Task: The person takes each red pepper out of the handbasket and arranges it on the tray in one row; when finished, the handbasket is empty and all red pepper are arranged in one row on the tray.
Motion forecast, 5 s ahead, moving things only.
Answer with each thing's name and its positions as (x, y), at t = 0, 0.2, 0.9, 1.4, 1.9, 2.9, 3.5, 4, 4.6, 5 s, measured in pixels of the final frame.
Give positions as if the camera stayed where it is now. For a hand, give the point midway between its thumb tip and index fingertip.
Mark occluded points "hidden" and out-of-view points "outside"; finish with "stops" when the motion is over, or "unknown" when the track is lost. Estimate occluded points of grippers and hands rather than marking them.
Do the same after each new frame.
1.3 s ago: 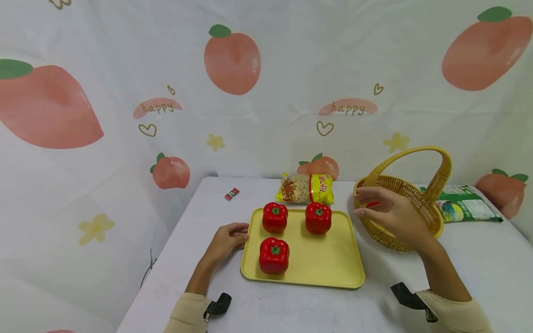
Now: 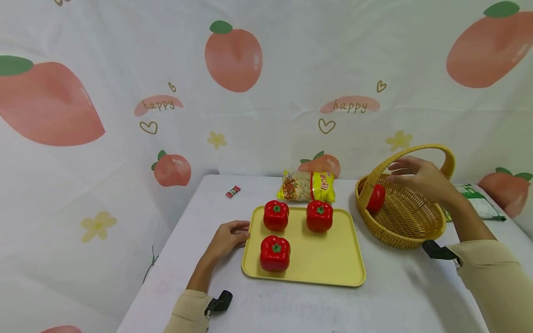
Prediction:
red bell pepper: (375, 198) (375, 198) (375, 198) (374, 199) (376, 200) (393, 200) (396, 210) (366, 230) (335, 243) (327, 250)
right hand: (387, 172) (383, 171) (379, 184) (377, 190) (376, 194) (398, 198) (401, 209) (368, 231) (335, 244) (327, 251)

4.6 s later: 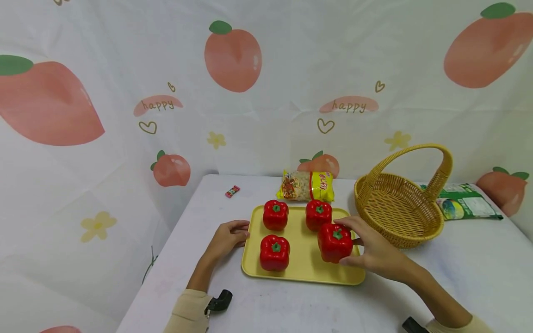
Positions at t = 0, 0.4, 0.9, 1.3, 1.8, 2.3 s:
red bell pepper: (335, 242) (327, 249) (326, 252) stops
right hand: (334, 243) (327, 250) (324, 255) stops

